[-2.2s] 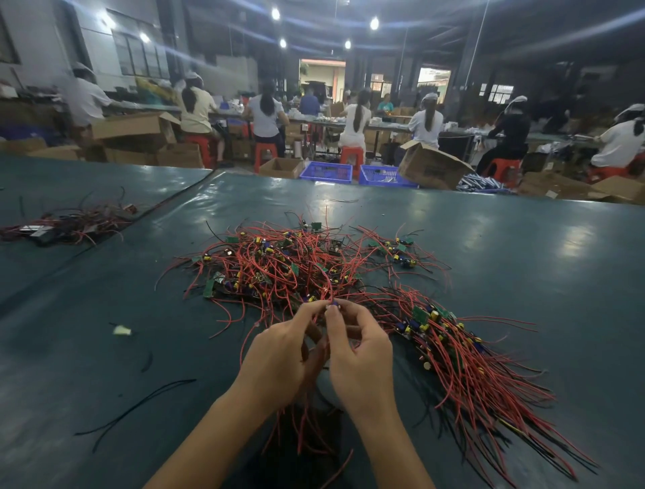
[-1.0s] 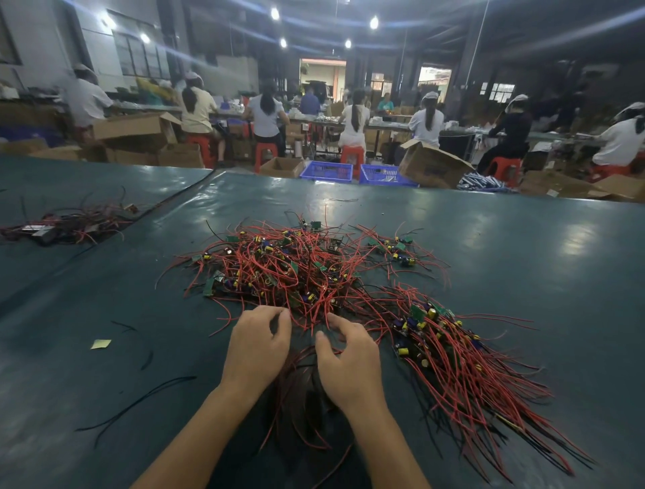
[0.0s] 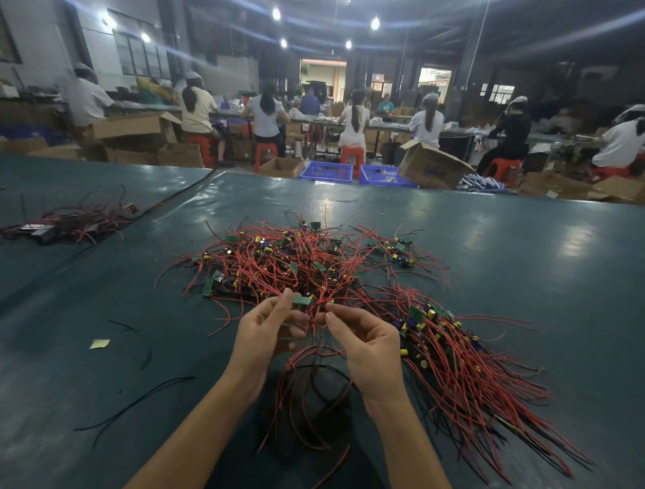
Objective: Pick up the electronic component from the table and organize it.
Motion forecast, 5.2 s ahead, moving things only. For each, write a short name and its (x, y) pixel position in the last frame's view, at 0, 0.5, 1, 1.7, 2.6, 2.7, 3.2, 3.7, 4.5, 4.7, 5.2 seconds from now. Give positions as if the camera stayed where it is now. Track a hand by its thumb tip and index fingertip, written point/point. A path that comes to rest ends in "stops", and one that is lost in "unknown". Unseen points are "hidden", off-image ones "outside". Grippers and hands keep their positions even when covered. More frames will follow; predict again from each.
small circuit board with red and black wires: (300, 300) (293, 296) (296, 310) (326, 328) (313, 313) (312, 313) (301, 317) (307, 321) (292, 306) (305, 312) (318, 327)
left hand: (294, 295)/(302, 305) (284, 295)/(294, 285) (278, 307)/(295, 302) (332, 319)/(338, 333) (314, 300)/(331, 323) (313, 298)/(330, 319) (305, 295)/(318, 318) (311, 296)/(319, 323) (288, 289)/(310, 295) (304, 296)/(322, 301) (325, 312)/(333, 325)
right hand: (326, 316)/(324, 309) (322, 315)/(325, 326) (328, 302)/(316, 301) (347, 303)/(341, 301) (330, 306)/(312, 318) (330, 308)/(310, 319) (344, 307)/(335, 314) (330, 308)/(327, 312) (351, 306)/(356, 311) (325, 309)/(316, 322) (326, 320)/(325, 322)

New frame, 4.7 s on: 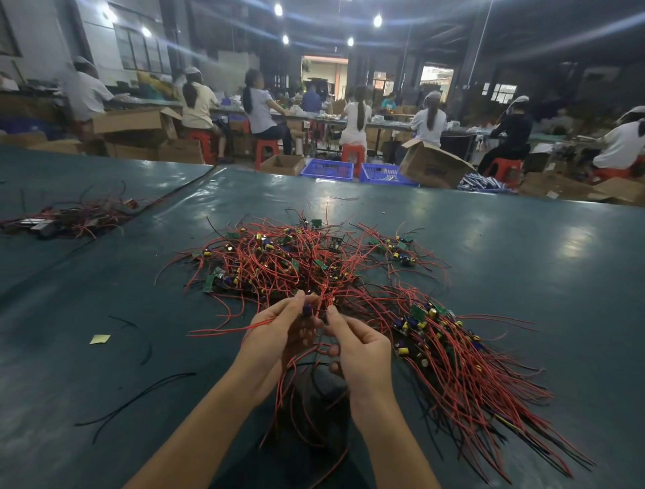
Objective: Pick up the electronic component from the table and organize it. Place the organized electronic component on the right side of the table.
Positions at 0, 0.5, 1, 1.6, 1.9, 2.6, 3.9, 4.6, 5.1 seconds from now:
small circuit board with red and black wires: (306, 310) (319, 325) (316, 328) (309, 324) (310, 322) (300, 327) (305, 322) (295, 286) (312, 306)
left hand: (305, 293)/(323, 299) (326, 310)/(334, 323) (323, 316)/(336, 337) (321, 318)/(316, 345) (321, 314)/(312, 343) (318, 317)/(317, 346) (329, 305)/(332, 328) (288, 288)/(298, 279) unknown
right hand: (326, 307)/(318, 319) (327, 317)/(326, 320) (320, 317)/(318, 322) (371, 301)/(373, 305) (372, 299)/(375, 293) (318, 317)/(315, 312) (394, 309)/(390, 299) (407, 293)/(390, 282) (327, 303)/(311, 316)

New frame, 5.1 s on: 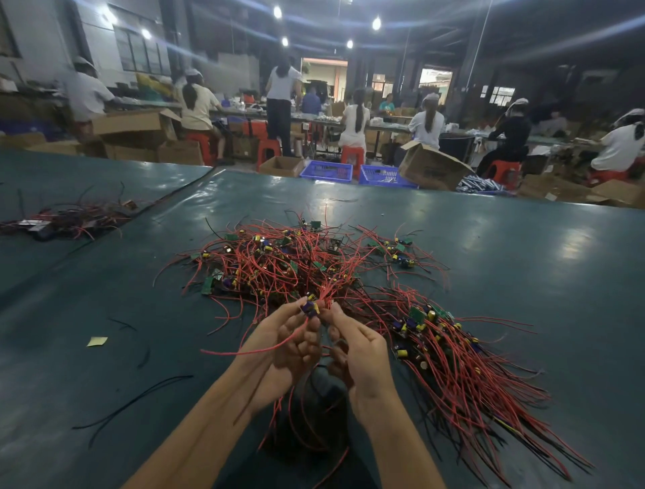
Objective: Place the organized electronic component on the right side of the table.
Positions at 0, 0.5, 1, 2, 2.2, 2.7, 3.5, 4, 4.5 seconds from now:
small circuit board with red and black wires: (310, 308) (322, 309) (315, 313) (338, 302) (347, 303) (343, 308) hidden hidden (402, 345)
right hand: (326, 305)/(309, 318) (329, 313)/(326, 310) (331, 311)/(327, 311) (329, 304)/(333, 298) (339, 304)/(344, 304) (340, 302)/(319, 309) (401, 312)/(401, 308) (385, 306)/(378, 298) (335, 310)/(326, 311)

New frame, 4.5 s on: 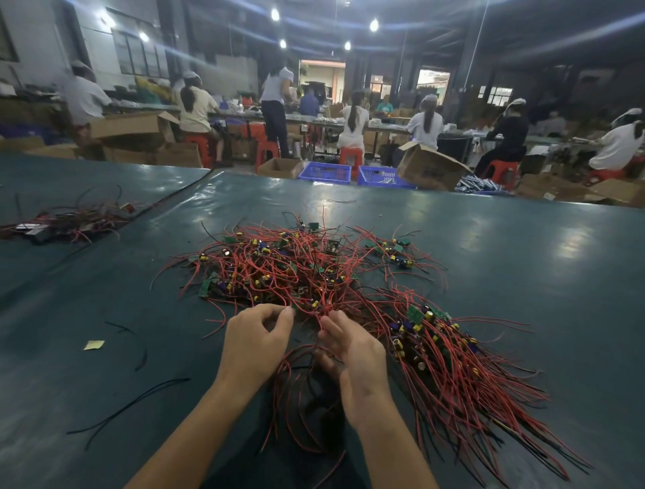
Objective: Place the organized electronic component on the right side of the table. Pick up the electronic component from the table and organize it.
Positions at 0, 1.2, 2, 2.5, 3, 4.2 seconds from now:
small circuit board with red and black wires: hidden (276, 330) (276, 294) (258, 276) (267, 292) (302, 317)
left hand: (289, 304)/(293, 309) (274, 304)/(293, 331) (279, 287)/(298, 301) (258, 278)/(281, 275) (282, 297)/(281, 283) (298, 297)/(292, 308)
right hand: (332, 311)/(323, 313) (293, 327)/(277, 360) (380, 295)/(325, 290) (284, 357)/(287, 334) (282, 361)/(280, 338) (331, 304)/(330, 317)

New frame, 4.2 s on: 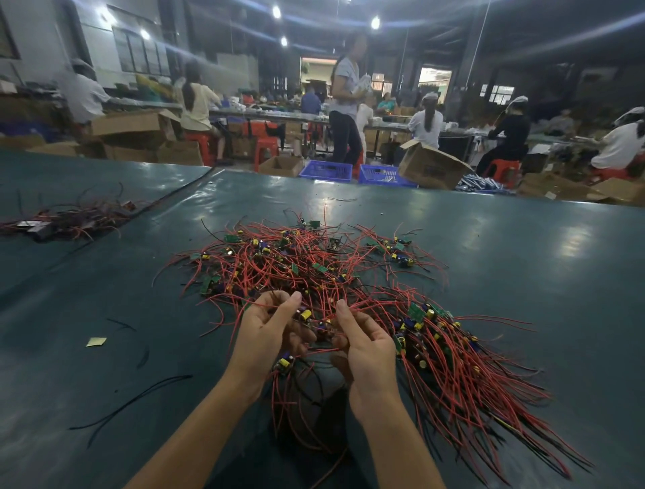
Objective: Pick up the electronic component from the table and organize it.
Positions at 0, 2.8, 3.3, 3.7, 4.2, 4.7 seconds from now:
small circuit board with red and black wires: (303, 315) (301, 327) (299, 325) (301, 328) (301, 327) (292, 317)
left hand: (299, 295)/(294, 306) (320, 320)/(320, 340) (317, 318)/(318, 337) (319, 324)/(317, 342) (322, 323)/(314, 345) (316, 311)/(317, 326)
right hand: (333, 302)/(332, 315) (348, 310)/(338, 308) (370, 297)/(356, 301) (340, 316)/(327, 313) (370, 311)/(360, 307) (372, 302)/(360, 298)

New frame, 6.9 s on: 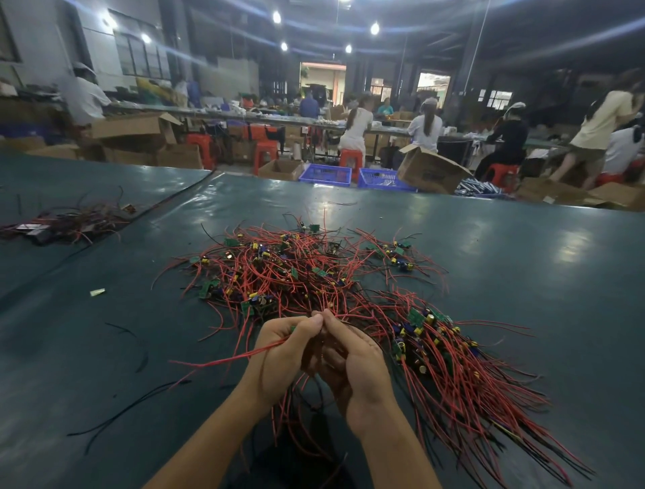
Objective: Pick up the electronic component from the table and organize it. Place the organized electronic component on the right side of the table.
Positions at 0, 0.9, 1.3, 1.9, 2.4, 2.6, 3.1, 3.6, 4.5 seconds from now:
small circuit board with red and black wires: (312, 329) (309, 328) (307, 323) (306, 326) (297, 324) (301, 326) (284, 317) (282, 318) (307, 300)
left hand: (322, 313)/(332, 347) (319, 316)/(320, 347) (311, 312)/(314, 335) (315, 316)/(311, 342) (313, 317)/(306, 346) (316, 318)/(309, 347) (300, 314)/(287, 335) (300, 300)/(310, 320) (314, 313)/(309, 295)
right hand: (317, 317)/(303, 321) (332, 313)/(330, 321) (316, 320)/(310, 311) (315, 315)/(307, 313) (348, 311)/(350, 302) (360, 309)/(358, 300) (355, 312)/(358, 301) (359, 311)/(359, 304) (325, 306)/(313, 316)

